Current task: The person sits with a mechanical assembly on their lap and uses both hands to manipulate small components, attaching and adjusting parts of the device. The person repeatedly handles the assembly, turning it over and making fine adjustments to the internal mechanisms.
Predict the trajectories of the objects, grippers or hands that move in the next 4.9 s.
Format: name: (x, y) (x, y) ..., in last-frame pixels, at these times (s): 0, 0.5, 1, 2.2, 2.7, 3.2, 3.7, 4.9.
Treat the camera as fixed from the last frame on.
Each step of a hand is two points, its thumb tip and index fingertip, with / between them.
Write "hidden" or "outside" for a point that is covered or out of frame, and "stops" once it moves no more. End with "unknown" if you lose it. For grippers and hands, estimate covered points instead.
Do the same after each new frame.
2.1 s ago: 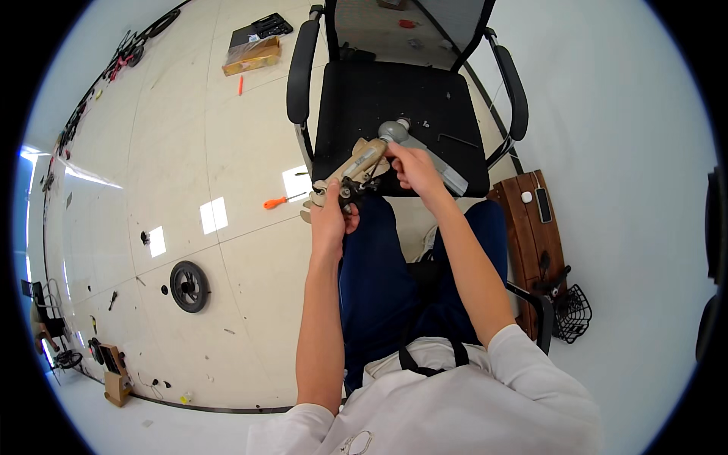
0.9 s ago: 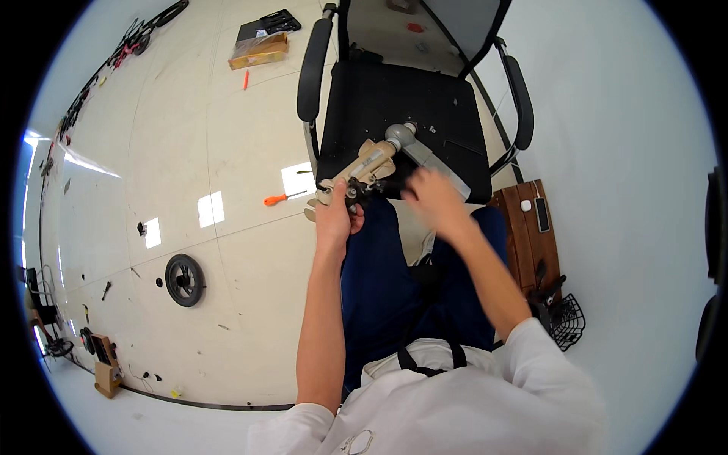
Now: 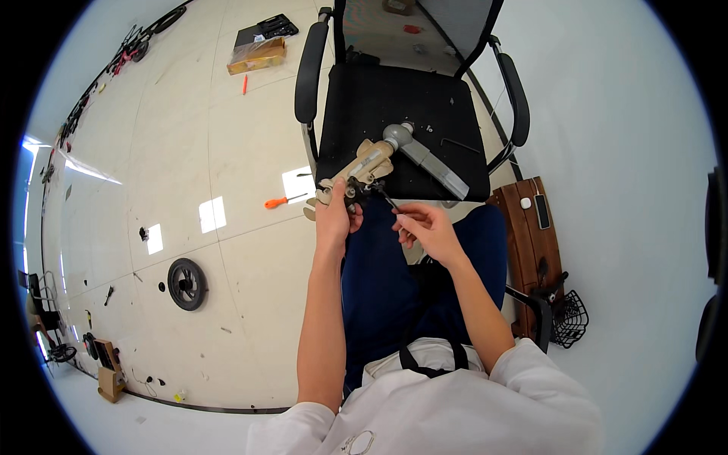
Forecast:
long black hex key: (390, 201) (393, 205) (397, 209) hidden hidden (374, 164) (401, 184) (356, 206)
right hand: (402, 216)/(395, 213) (372, 266)/(374, 265) (431, 228)/(427, 219) (387, 242)/(383, 232) (425, 206)/(427, 188) (393, 162)/(371, 138) (419, 193)/(424, 192) (398, 209)/(401, 182)

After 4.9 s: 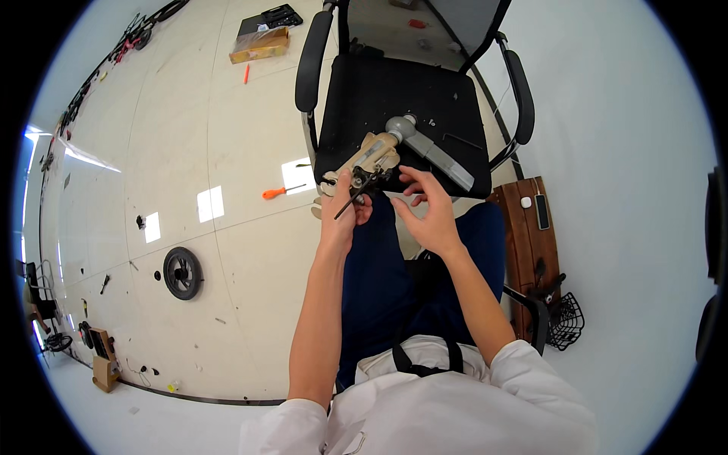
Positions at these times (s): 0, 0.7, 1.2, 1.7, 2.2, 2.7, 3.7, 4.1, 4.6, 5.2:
long black hex key: (354, 199) (409, 201) (402, 206) (395, 211) (395, 193) (396, 175) (396, 154) (386, 153) (407, 175) (395, 157)
left hand: (345, 168)/(363, 188) (345, 171)/(361, 186) (346, 171)/(360, 187) (349, 170)/(364, 187) (349, 172)/(362, 186) (356, 171)/(370, 189) (341, 172)/(361, 180) (355, 177)/(371, 190) (345, 176)/(364, 190) (363, 182)/(384, 198)
right hand: (397, 203)/(401, 176) (383, 151)/(358, 146) (339, 165)/(347, 150) (399, 210)/(392, 193) (338, 171)/(339, 157) (399, 178)/(402, 167) (416, 151)/(413, 152) (393, 138)/(384, 135) (425, 173)/(424, 175) (397, 131)/(389, 138)

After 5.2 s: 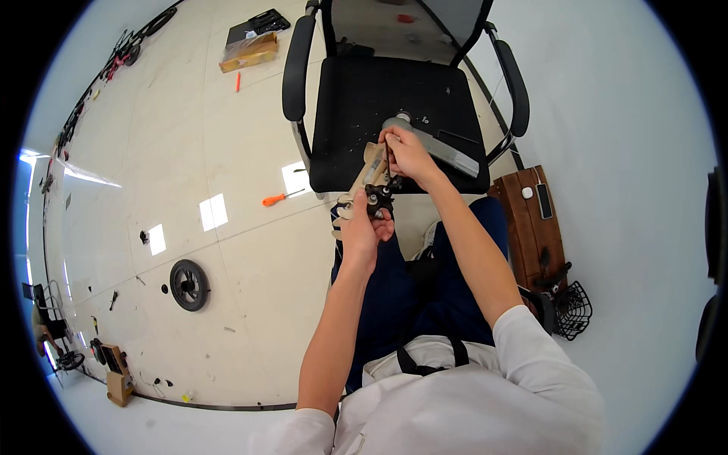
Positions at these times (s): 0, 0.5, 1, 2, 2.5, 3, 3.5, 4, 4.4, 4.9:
tan fork assembly with gray stem and black brake caliper: (374, 166) (375, 164) (377, 164) (383, 173) (388, 171) (388, 168) (390, 179) (387, 179) (393, 168) (391, 167)
long black hex key: (388, 159) (412, 180) (406, 163) (399, 172) (418, 175) (425, 184) (421, 180) (417, 174) stops
left hand: (356, 189)/(379, 203) (354, 188)/(374, 200) (357, 191)/(378, 200) (388, 193)/(398, 205) (386, 194)/(395, 203) (380, 194)/(394, 203) (394, 198)/(410, 211) (392, 193)/(406, 204) (385, 203)/(409, 207) (384, 205)/(409, 208)
right hand: (388, 133)/(380, 141) (432, 175)/(426, 180) (422, 156)/(418, 155) (389, 141)/(381, 147) (428, 155)/(420, 162) (444, 175)/(436, 180) (381, 146)/(376, 155) (378, 145)/(375, 150) (417, 153)/(414, 142) (400, 202)/(396, 194)

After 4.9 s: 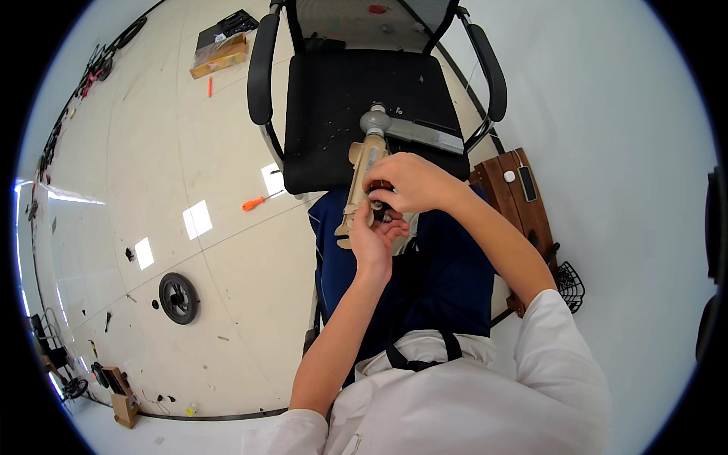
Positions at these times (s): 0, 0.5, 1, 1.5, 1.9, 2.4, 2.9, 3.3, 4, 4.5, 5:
tan fork assembly with gray stem and black brake caliper: (367, 162) (368, 160) (367, 161) (361, 159) (360, 160) (364, 158) (363, 158) (358, 174) (362, 159) (361, 154) (356, 154)
long black hex key: (391, 166) (392, 169) (393, 171) (392, 178) (389, 174) (382, 156) (382, 160) (386, 169) (393, 184) (376, 155) (375, 155)
left hand: (362, 202)/(388, 203) (359, 199)/(384, 199) (345, 193)/(378, 195) (335, 189)/(366, 195) (333, 188)/(366, 194) (346, 191)/(374, 195) (353, 191)/(378, 198) (367, 191)/(383, 207) (341, 188)/(365, 198) (338, 187)/(363, 193) (332, 185)/(360, 194)
right hand: (379, 198)/(373, 190) (387, 186)/(378, 177) (393, 180)/(406, 167) (387, 187)/(402, 183) (382, 185)/(387, 179) (385, 143)/(384, 141) (386, 111)/(402, 126) (345, 131)/(360, 143) (424, 165)/(425, 179) (382, 117)/(382, 128) (376, 132)/(376, 143)

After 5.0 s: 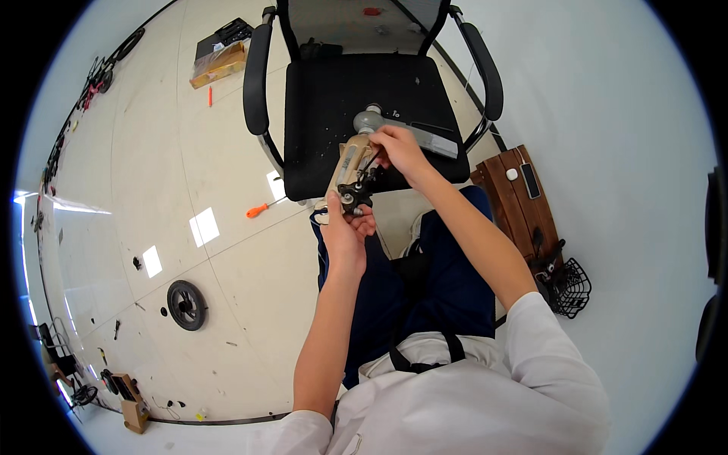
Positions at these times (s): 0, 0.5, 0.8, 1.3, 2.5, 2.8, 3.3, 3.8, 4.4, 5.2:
tan fork assembly with gray stem and black brake caliper: (351, 160) (354, 162) (354, 162) (351, 161) (362, 163) (366, 170) (368, 170) (371, 168) (369, 170) (364, 162)
long black hex key: (372, 160) (384, 175) (382, 184) (384, 183) (411, 190) hidden hidden hidden (419, 188) (410, 162)
short black hex key: (430, 125) (430, 125) (430, 125) (430, 125) hidden hidden hidden hidden (417, 215) (388, 209)
left hand: (330, 191)/(357, 199) (330, 192)/(358, 200) (328, 194)/(358, 202) (312, 190)/(345, 195) (351, 201)/(373, 204) (371, 205)/(385, 208) (385, 212)/(398, 217) (393, 218)/(393, 216) (376, 206)/(389, 203) (346, 201)/(369, 196)
right hand: (372, 137)/(372, 148) (390, 177)/(405, 174) (388, 185)/(405, 187) (407, 176)/(408, 177) (416, 202)/(414, 206) (388, 201)/(391, 204) (399, 202)/(399, 210) (408, 204)/(398, 226) (420, 215)/(408, 228) (390, 210)/(384, 217)

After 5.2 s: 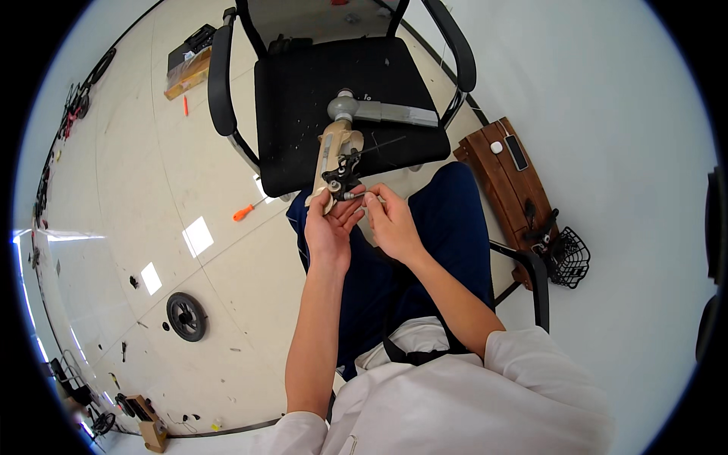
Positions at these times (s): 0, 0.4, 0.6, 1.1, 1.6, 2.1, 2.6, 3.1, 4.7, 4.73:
tan fork assembly with gray stem and black brake caliper: (336, 149) (336, 150) (337, 150) (332, 152) (333, 153) (335, 154) (340, 157) (345, 162) (355, 160) (354, 160)
long black hex key: (383, 143) (382, 143) (382, 139) (370, 134) (376, 139) (368, 144) hidden hidden hidden hidden
short black hex key: (363, 193) (363, 193) (360, 193) (351, 191) (355, 191) (355, 195) (346, 190) (341, 189) hidden hidden
left hand: (322, 191)/(346, 183) (323, 190)/(349, 182) (322, 190)/(350, 183) (314, 189)/(341, 182) (321, 188)/(343, 185) (328, 203)/(331, 221) (385, 131)/(370, 144) (376, 119)/(359, 135) (351, 121)/(337, 136) (349, 124)/(336, 137)
right hand: (368, 195)/(363, 202) (366, 193)/(361, 191) (364, 195)/(359, 191) (355, 193)/(350, 189) (356, 193)/(353, 192) (356, 197)/(355, 194) (344, 198)/(342, 193) (338, 197)/(338, 192) (330, 211)/(333, 207) (329, 213)/(332, 208)

